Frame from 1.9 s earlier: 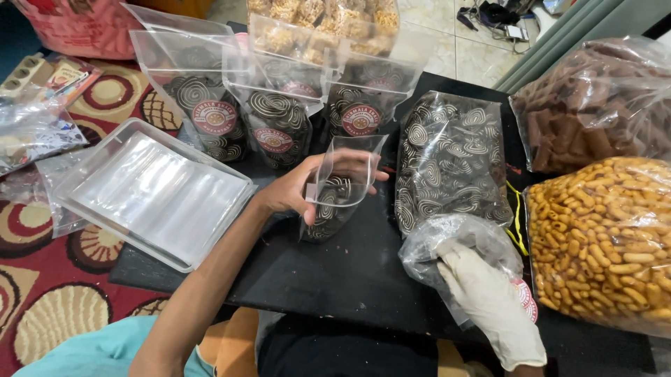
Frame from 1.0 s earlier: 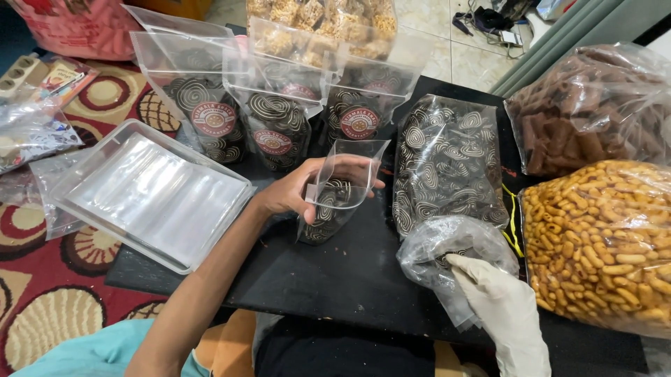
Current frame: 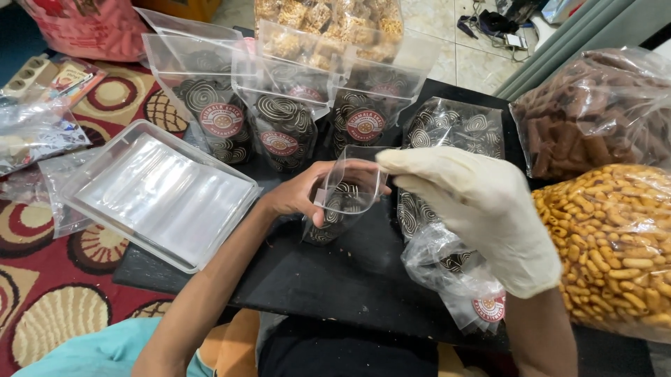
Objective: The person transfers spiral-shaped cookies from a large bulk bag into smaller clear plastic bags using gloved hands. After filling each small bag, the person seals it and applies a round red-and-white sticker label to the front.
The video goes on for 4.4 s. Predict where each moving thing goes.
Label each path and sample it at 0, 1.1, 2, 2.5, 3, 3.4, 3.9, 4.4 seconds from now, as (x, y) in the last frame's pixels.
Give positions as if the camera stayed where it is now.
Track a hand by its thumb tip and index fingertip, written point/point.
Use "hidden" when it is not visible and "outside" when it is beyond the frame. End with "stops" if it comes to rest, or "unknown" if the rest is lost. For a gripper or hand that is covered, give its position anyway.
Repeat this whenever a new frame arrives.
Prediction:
right hand: (395, 193)/(391, 162) (456, 268)/(446, 250) (397, 181)/(396, 168) (467, 289)/(451, 264) (449, 270)/(443, 255) (469, 284)/(444, 253) (472, 278)/(452, 246) (381, 182)/(384, 145)

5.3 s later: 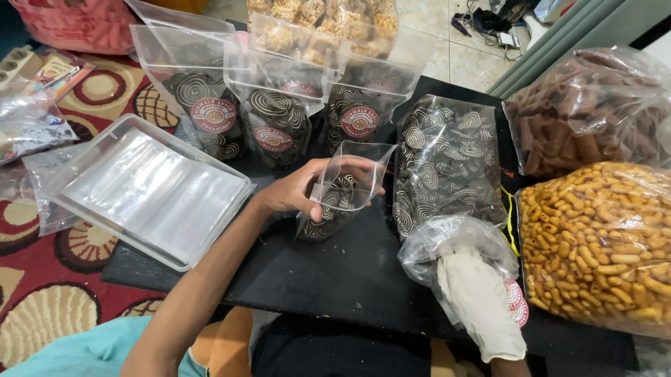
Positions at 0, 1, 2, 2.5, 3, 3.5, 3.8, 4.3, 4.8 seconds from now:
dark spiral cookie: hidden hidden hidden (446, 259) (452, 213) (348, 190) stops
left hand: (314, 223)/(377, 165) (316, 216)/(378, 168) (320, 198)/(370, 151) (330, 214)/(371, 158) (332, 218)/(375, 160) (333, 220)/(371, 160) (333, 219)/(376, 161) (329, 226)/(375, 159) (333, 218)/(376, 161)
right hand: (442, 267)/(440, 246) (457, 260)/(446, 252) (462, 271)/(449, 247) (464, 278)/(446, 248) (464, 226)/(462, 200) (384, 161)/(369, 140) (467, 264)/(450, 240) (454, 270)/(443, 243) (482, 277)/(458, 249)

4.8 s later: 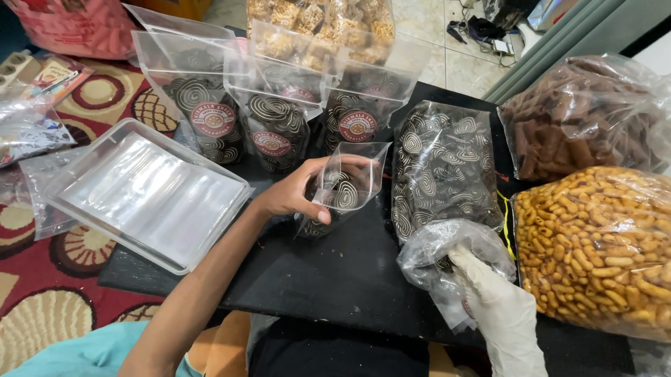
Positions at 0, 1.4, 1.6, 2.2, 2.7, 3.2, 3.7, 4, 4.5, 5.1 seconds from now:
small clear stand-up pouch: (340, 191) (333, 198) (331, 198) (336, 196) (338, 184) (350, 185) (357, 170) (359, 166) (358, 177) (355, 175)
dark spiral cookie: (449, 263) (361, 177) (345, 197) (346, 196) hidden hidden hidden hidden hidden hidden
left hand: (331, 221)/(373, 165) (329, 224)/(365, 165) (327, 227)/(365, 169) (321, 226)/(362, 167) (339, 198)/(367, 157) (356, 169)/(365, 150) (349, 160)/(352, 145) (364, 203)/(362, 145) (371, 203)/(371, 156) (374, 207)/(359, 135)
right hand: (478, 280)/(454, 252) (359, 183)/(351, 176) (348, 200)/(361, 209) (367, 171)/(354, 163) (390, 193)/(381, 103) (392, 158)/(397, 144) (408, 157)/(405, 146) (390, 172)/(392, 152) (479, 202)/(468, 182) (526, 312)/(530, 280)

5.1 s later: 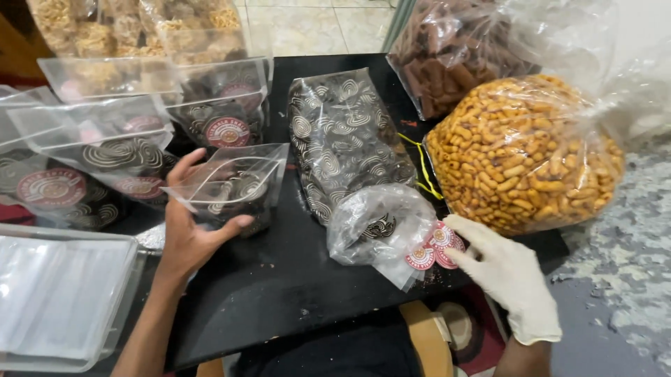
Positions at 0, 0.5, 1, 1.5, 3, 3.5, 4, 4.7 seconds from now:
round red-and-white sticker: (446, 237) (442, 245) (445, 236) (449, 235) (446, 238) (466, 228) (357, 236) (355, 235)
small clear plastic wrapper: (398, 272) (398, 272) (415, 274) (413, 280) (305, 247) (302, 253) (301, 256) (302, 259)
left hand: (251, 220)/(205, 152) (280, 278)/(234, 276) (393, 284)/(409, 261) (412, 288)/(408, 291) (312, 248)/(302, 216) (306, 252)/(301, 225) (303, 254)/(310, 250) (306, 257)/(311, 251)
right hand: (449, 254)/(446, 222) (432, 256)/(432, 228) (448, 253)/(444, 229) (450, 252)/(447, 234) (452, 240)/(450, 232) (474, 221)/(482, 220) (365, 237)/(375, 230) (356, 243)/(368, 231)

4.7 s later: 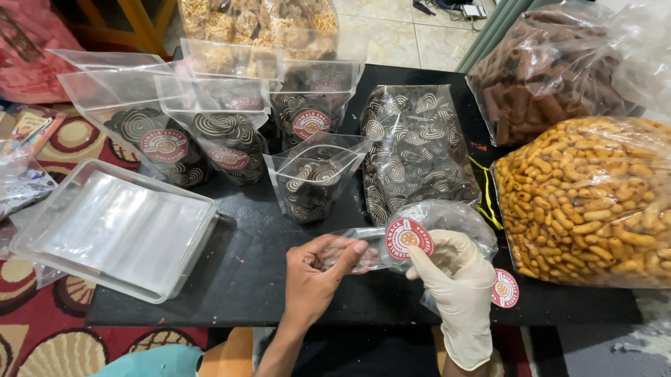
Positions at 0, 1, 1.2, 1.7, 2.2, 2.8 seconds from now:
round red-and-white sticker: (409, 240) (398, 246) (390, 250) (374, 250) (357, 259) (346, 255)
small clear plastic wrapper: (359, 249) (352, 248) (349, 250) (345, 247) hidden hidden
left hand: (363, 248)/(368, 244) (360, 246)/(364, 244) (365, 251)/(365, 245) (368, 256)/(366, 249) (372, 267)/(371, 262) (345, 250)/(354, 255)
right hand: (409, 247)/(423, 239) (400, 243)/(424, 213) (390, 244)/(404, 209) (394, 244)/(390, 248) (379, 262)/(374, 258) (366, 259)/(361, 249)

